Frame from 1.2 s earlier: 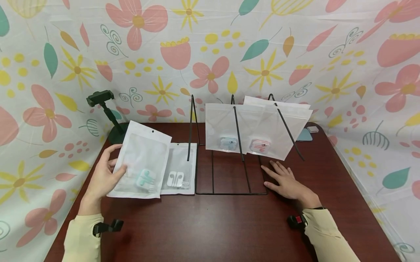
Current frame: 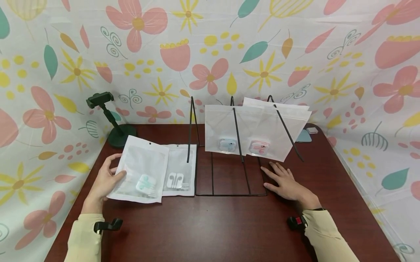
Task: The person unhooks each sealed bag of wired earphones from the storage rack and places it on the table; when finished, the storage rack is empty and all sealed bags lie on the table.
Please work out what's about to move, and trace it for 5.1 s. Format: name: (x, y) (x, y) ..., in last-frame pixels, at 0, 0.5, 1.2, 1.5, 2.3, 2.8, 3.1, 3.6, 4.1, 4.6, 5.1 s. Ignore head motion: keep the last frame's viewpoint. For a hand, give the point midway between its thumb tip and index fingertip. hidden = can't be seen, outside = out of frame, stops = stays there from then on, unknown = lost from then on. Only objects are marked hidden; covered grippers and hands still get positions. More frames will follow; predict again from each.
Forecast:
left hand: (131, 163) (131, 166) (127, 169) (127, 171) (129, 175) (129, 175) (130, 175) (130, 174) (143, 162) (157, 156) (169, 151)

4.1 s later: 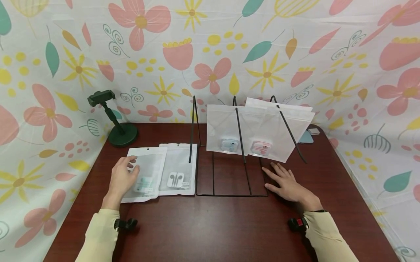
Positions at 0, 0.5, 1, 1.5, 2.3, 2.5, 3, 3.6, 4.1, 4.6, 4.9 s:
left hand: (144, 161) (158, 155) (170, 151) (182, 147) (197, 140) (201, 138) (208, 137) (215, 135) (218, 135) stops

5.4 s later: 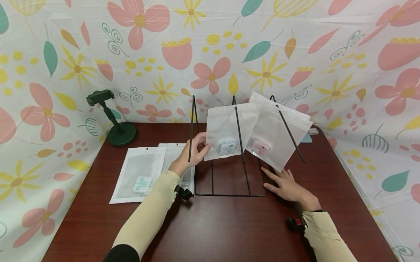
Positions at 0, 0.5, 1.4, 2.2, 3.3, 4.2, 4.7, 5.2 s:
white sealed bag with blue earphones: (230, 132) (231, 135) (232, 146) (234, 156) (237, 168) (240, 179) (240, 187) (229, 185)
left hand: (218, 141) (217, 145) (216, 156) (218, 167) (217, 181) (220, 191) (218, 195) (208, 195)

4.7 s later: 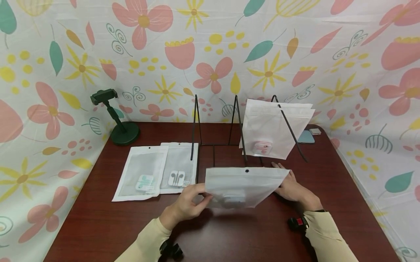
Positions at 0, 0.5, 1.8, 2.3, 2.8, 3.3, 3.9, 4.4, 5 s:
white sealed bag with blue earphones: (241, 186) (230, 184) (158, 168) (135, 169) (117, 167) (107, 163) (105, 165) (107, 167) (110, 171)
left hand: (220, 194) (209, 194) (144, 181) (122, 179) (102, 174) (85, 170) (83, 168) (88, 166) (91, 166)

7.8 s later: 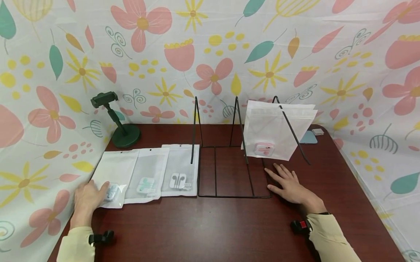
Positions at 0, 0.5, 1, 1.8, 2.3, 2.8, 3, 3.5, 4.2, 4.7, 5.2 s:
left hand: (107, 183) (118, 174) (149, 168) (190, 168) (210, 174) (220, 178) (220, 178) (223, 180) unknown

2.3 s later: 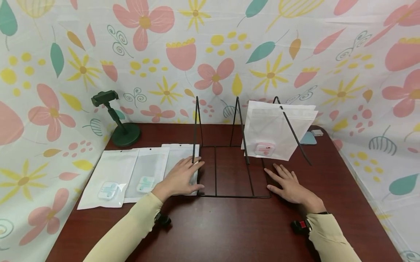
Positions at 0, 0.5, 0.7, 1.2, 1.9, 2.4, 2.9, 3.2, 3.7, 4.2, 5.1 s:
left hand: (210, 174) (220, 178) (220, 178) (223, 179) unknown
right hand: (274, 178) (273, 178) (273, 178) (274, 178) (284, 177) (298, 164) (307, 152) (308, 147) (306, 141) (300, 142) (294, 142)

